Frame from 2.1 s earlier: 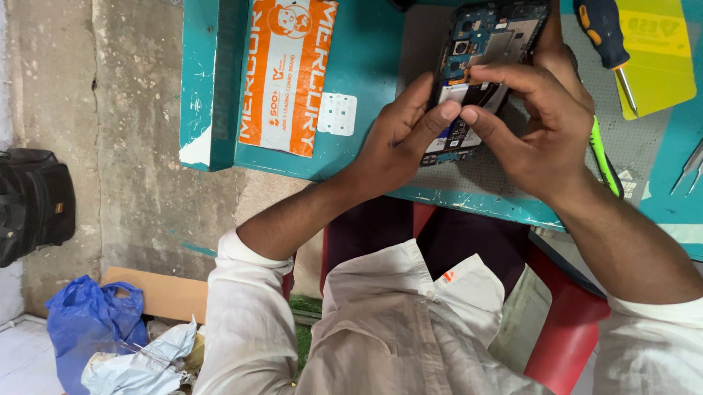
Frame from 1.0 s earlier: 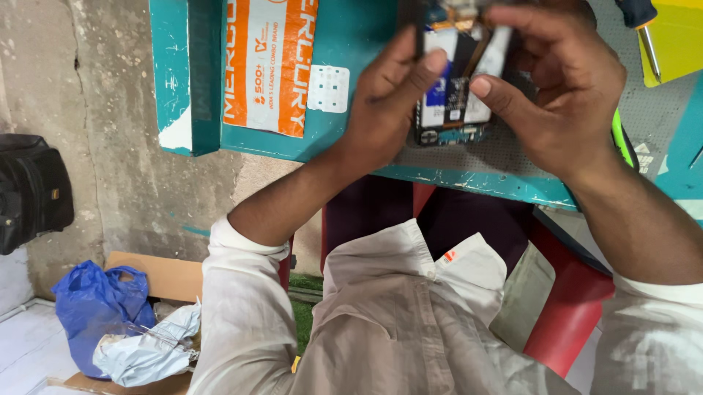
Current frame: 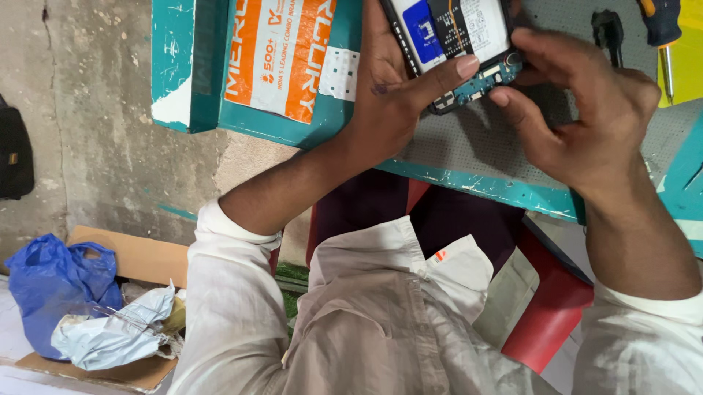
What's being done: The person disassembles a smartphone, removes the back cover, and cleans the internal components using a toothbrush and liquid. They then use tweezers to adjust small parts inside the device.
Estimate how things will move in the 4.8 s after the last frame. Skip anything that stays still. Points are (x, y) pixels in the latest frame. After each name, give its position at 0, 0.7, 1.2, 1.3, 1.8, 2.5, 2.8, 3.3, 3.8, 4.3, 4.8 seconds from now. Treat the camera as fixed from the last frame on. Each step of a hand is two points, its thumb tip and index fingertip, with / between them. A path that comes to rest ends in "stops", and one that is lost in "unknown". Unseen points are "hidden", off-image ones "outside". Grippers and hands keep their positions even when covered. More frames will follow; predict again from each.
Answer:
opened smartphone: (448, 33) (426, 14) (418, 6) (418, 6) (422, 0) outside outside (431, 14) (444, 21) outside (437, 15)
green and black toothbrush: (613, 53) (613, 53) (613, 53) (613, 53) (613, 53) (613, 53) (613, 53) (635, 60) (566, 64) (646, 52) (611, 66)
left hand: (466, 64)/outside (459, 61)/outside (453, 58)/outside (455, 56)/outside (459, 54)/outside (468, 59)/outside (463, 49)/outside (467, 51)/outside (477, 63)/outside (473, 72)/outside (469, 83)/outside
right hand: (492, 85)/(526, 34) (517, 82)/(509, 52) (526, 82)/(505, 51) (528, 82)/(506, 54) (550, 81)/(512, 45) (685, 15)/(651, 17) (611, 55)/(642, 56) (573, 66)/(594, 48) (540, 82)/(539, 58) (530, 72)/(521, 78) (513, 93)/(498, 89)

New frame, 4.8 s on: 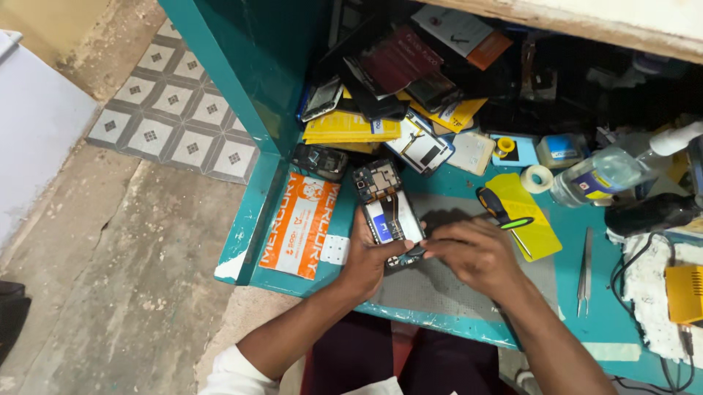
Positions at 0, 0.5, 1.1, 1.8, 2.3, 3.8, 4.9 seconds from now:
opened smartphone: (389, 212) (397, 187) (397, 185) (399, 182) stops
green and black toothbrush: (478, 234) (492, 208) (491, 210) (499, 216) (497, 211) (493, 213) (495, 218)
left hand: (412, 244)/(389, 198) (419, 223)/(395, 174) (419, 220)/(397, 172) (421, 218)/(399, 169) stops
right hand: (438, 249)/(427, 247) (447, 227)/(438, 222) (442, 229)/(439, 221) (445, 227)/(443, 216) (442, 228)/(441, 217) (442, 232)/(437, 228) (445, 234)/(441, 230)

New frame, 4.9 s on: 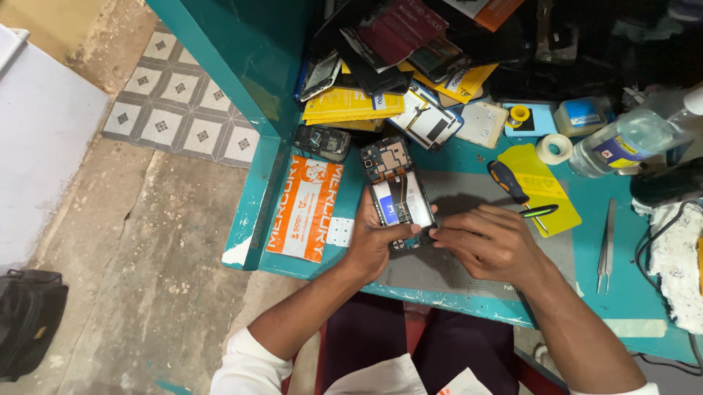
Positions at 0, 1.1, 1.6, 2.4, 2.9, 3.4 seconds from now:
opened smartphone: (398, 192) (390, 217) (392, 234) (409, 223) (402, 217) (390, 199)
green and black toothbrush: (489, 224) hidden hidden (451, 232) (446, 229) (449, 207)
left hand: (418, 231)/(399, 181) (408, 232)/(378, 193) (400, 239)/(383, 218) (419, 230)/(401, 211) (416, 229)/(397, 201) (415, 225)/(387, 188)

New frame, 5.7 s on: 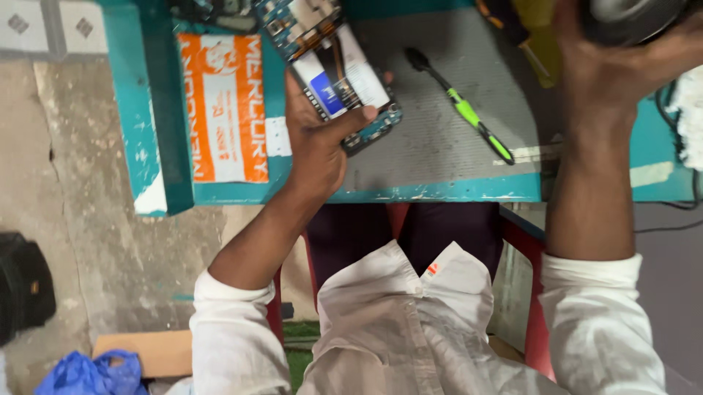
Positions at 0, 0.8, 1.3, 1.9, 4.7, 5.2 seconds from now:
opened smartphone: (331, 64) (334, 77) (339, 81) (342, 86) (333, 70) (337, 86)
green and black toothbrush: (460, 105) (460, 105) (460, 105) (460, 105) (460, 105) (435, 104)
dark plastic bottle: (635, 15) (470, 52) (461, 57) (454, 64) hidden hidden
left hand: (375, 112)/(325, 47) (370, 109)/(323, 51) (372, 111)/(326, 57) (372, 110)/(331, 63) (372, 108)/(318, 47) (366, 109)/(314, 55)
right hand: (569, 20)/outside (476, 68)/(445, 46) (485, 73)/(439, 59) (478, 79)/(431, 68) unknown

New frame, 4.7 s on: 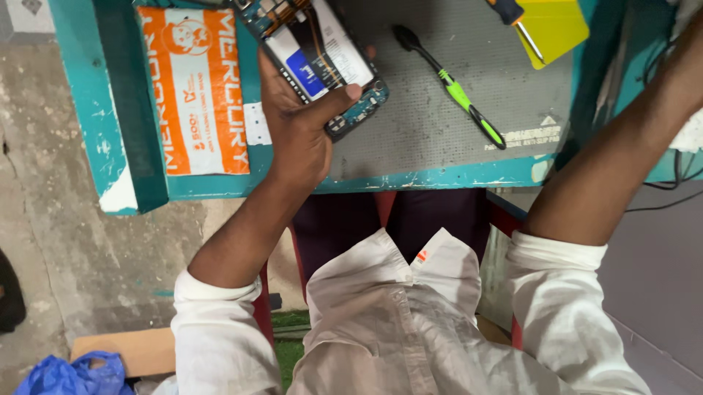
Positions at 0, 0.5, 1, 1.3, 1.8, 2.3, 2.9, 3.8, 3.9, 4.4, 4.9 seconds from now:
opened smartphone: (314, 46) (319, 65) (321, 74) (324, 75) (323, 77) (326, 76) (325, 78) (322, 78) (324, 79) (323, 75) (328, 75)
green and black toothbrush: (451, 87) (426, 85) (405, 71) (417, 73) (420, 72) (415, 74) (415, 48) (424, 83) (419, 84) (422, 84) (415, 77)
left hand: (358, 90)/(296, 20) (352, 91)/(293, 30) (351, 95)/(304, 50) (355, 94)/(306, 47) (350, 96)/(308, 46) (352, 92)/(309, 49) (352, 94)/(313, 50) (355, 98)/(304, 46) (354, 101)/(307, 45) (353, 98)/(311, 56) (357, 96)/(315, 53)

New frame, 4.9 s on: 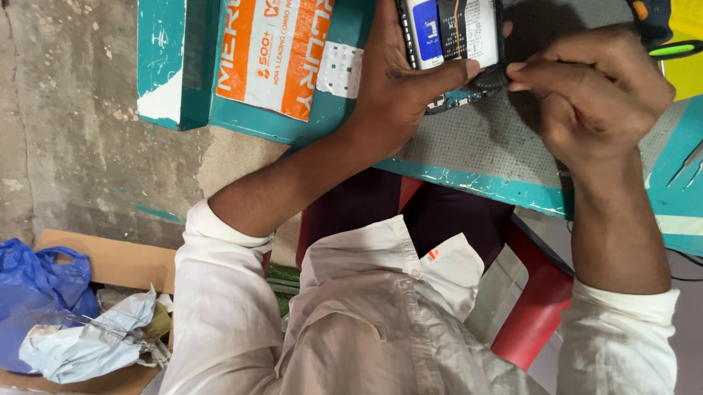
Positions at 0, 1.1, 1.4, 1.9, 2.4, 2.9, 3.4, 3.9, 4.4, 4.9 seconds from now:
green and black toothbrush: (588, 64) (577, 61) (579, 64) (591, 58) (588, 64) (588, 57) (597, 55) (569, 64) (581, 57) (595, 62)
left hand: (472, 66)/outside (469, 61)/outside (468, 63)/outside (469, 62)/outside (466, 60)/(443, 2) (465, 63)/(450, 4) (465, 62)/outside stops
right hand: (536, 71)/(520, 74) (535, 68)/(509, 71) (539, 82)/(513, 77) (548, 72)/(525, 74) (537, 80)/(515, 79) (538, 65)/(514, 72) (538, 67)/(519, 66) (517, 70)/(501, 76) (539, 64)/(514, 67) (553, 57)/(538, 53)

